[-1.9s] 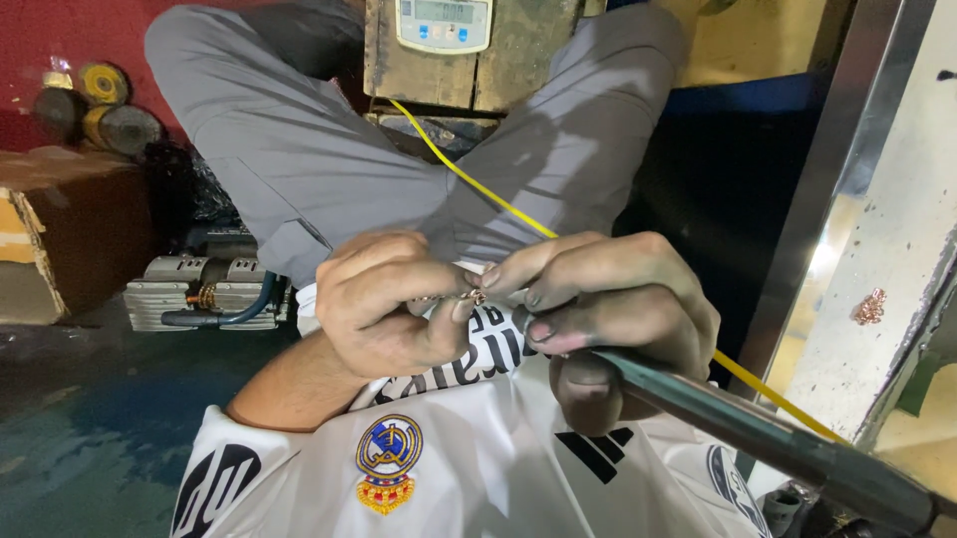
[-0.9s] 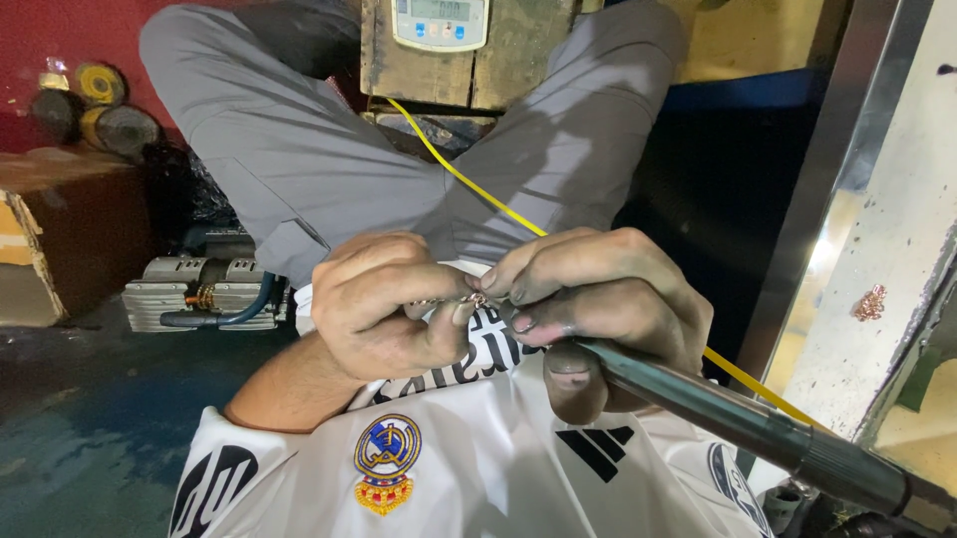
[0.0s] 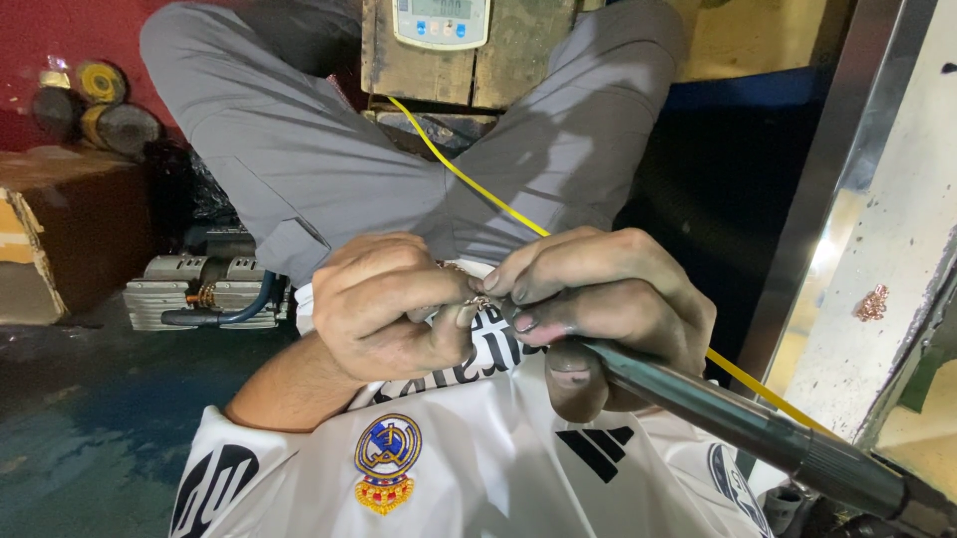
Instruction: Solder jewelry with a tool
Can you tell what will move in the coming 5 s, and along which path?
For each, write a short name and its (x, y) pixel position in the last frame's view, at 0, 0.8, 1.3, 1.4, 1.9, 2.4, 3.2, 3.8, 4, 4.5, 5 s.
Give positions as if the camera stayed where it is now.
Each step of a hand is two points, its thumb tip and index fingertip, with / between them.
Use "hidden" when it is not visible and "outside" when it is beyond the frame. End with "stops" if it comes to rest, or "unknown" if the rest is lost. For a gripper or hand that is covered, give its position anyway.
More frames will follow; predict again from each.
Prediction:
copper-colored jewelry chain: (478, 302) (481, 303) (512, 317) (512, 317) (512, 325) (516, 333) (509, 333) (508, 333) (508, 335) (508, 334) (500, 322)
metal pen-shaped tool with yellow cord: (712, 408) (720, 408) (810, 456) (806, 464) (804, 487) (821, 508) (798, 500) (793, 496) (792, 498) (791, 496) (817, 467)
left hand: (468, 298)/(469, 291) (468, 301)/(473, 292) (494, 297)/(493, 288) (495, 300)/(493, 288) (491, 301)/(494, 294) (493, 313)/(496, 296) (489, 314)/(497, 297) (488, 316)/(497, 299) (490, 318)/(496, 299) (487, 311)/(495, 298) (495, 320)/(495, 305)
right hand: (572, 356)/(537, 326) (583, 363)/(538, 327) (665, 428)/(606, 363) (643, 411)/(589, 352) (628, 383)/(591, 369) (659, 437)/(593, 376) (643, 443)/(570, 368) (631, 435)/(569, 368) (639, 447)/(572, 374) (614, 430)/(578, 375) (670, 467)/(605, 379)

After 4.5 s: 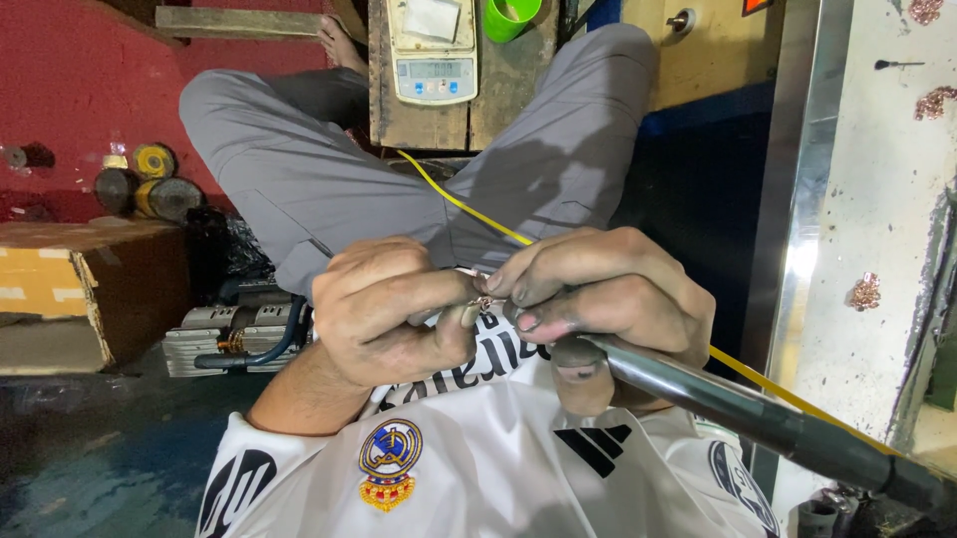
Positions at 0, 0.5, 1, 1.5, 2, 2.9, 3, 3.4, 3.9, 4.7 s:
metal pen-shaped tool with yellow cord: (715, 399) (738, 375) (718, 404) (703, 393) (691, 389) stops
left hand: (469, 294)/(478, 286) (475, 300)/(477, 291) (475, 301)/(472, 302) stops
right hand: (558, 354)/(538, 326) (612, 387)/(564, 331) (566, 369)/(527, 331) (550, 368)/(513, 327) stops

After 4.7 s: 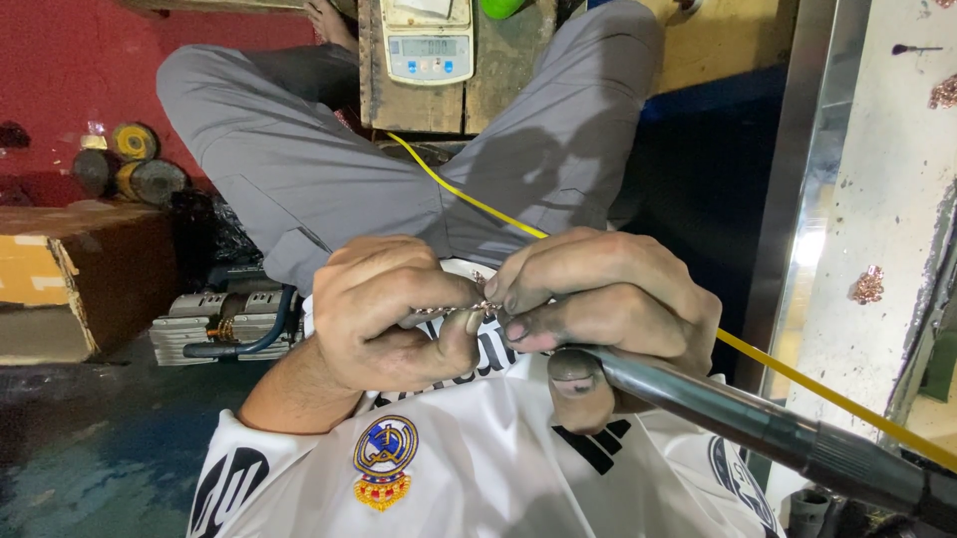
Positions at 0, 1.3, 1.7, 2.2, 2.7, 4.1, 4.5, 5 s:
copper-colored jewelry chain: (484, 306) (486, 309) (485, 307) (462, 292) (468, 291) (466, 291) (472, 290) (471, 299)
metal pen-shaped tool with yellow cord: (721, 408) (719, 407) (719, 402) (672, 339) (600, 326) (675, 324) (688, 375) (741, 423)
left hand: (478, 300)/(470, 301) (476, 304)/(472, 303) (480, 305)/(471, 302) (460, 286)/(457, 283) (462, 292)/(453, 282) (457, 291)/(459, 280) (463, 295)/(460, 285) (466, 294)/(457, 283)
right hand: (567, 378)/(525, 333) (567, 379)/(524, 332) (564, 374)/(526, 329) (598, 303)/(588, 298) (479, 294)/(554, 318) (643, 282)/(521, 272) (609, 379)/(587, 338) (592, 390)/(560, 342)

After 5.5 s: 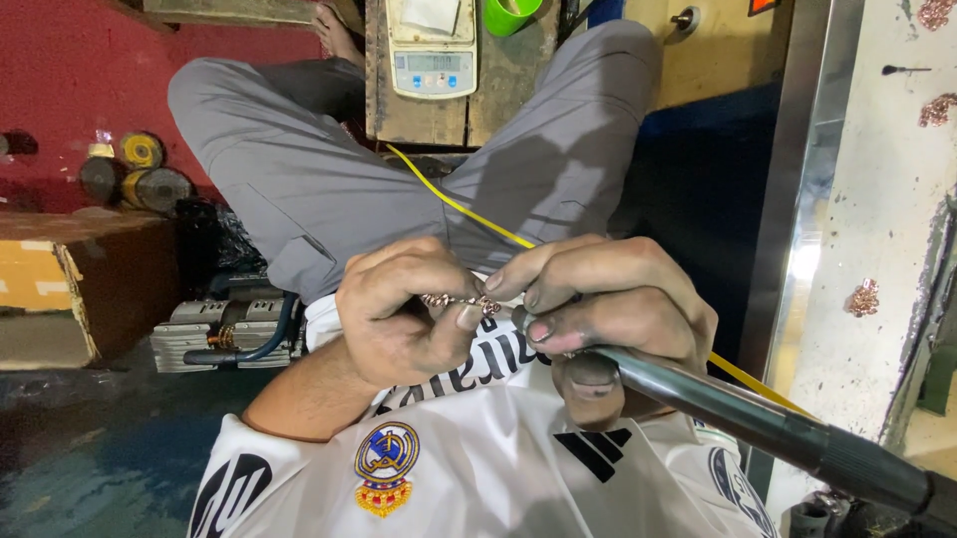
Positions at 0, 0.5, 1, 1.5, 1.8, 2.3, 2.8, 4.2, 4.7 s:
right hand: (590, 368)/(556, 337) (574, 347)/(550, 340) (576, 341)/(549, 343) (581, 369)/(545, 345) (584, 380)/(546, 347) (609, 391)/(559, 351) (590, 374)/(545, 346) (608, 377)/(563, 350) (594, 373)/(546, 339)

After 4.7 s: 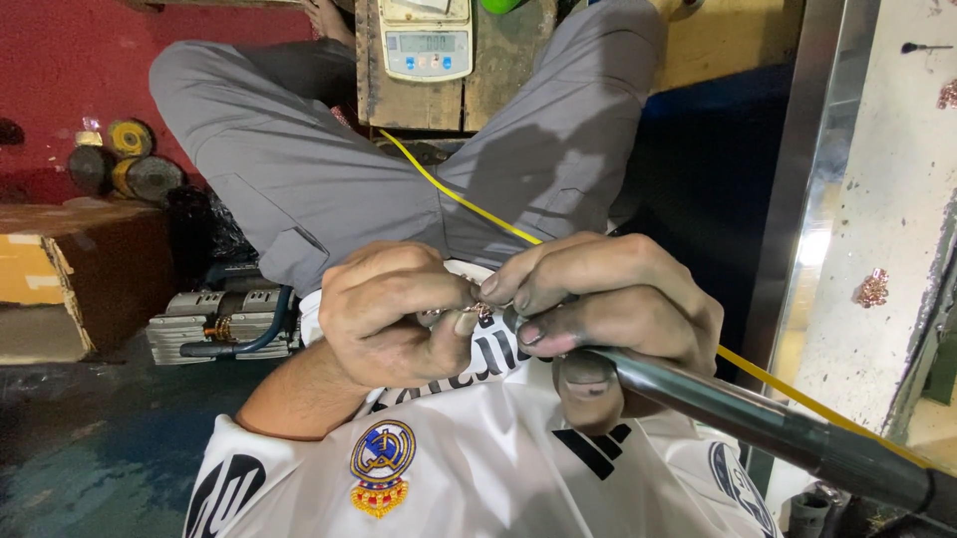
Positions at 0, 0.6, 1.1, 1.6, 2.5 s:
right hand: (592, 381)/(542, 340) (578, 356)/(538, 341) (574, 368)/(540, 347) (590, 390)/(538, 347) (555, 370)/(537, 345)

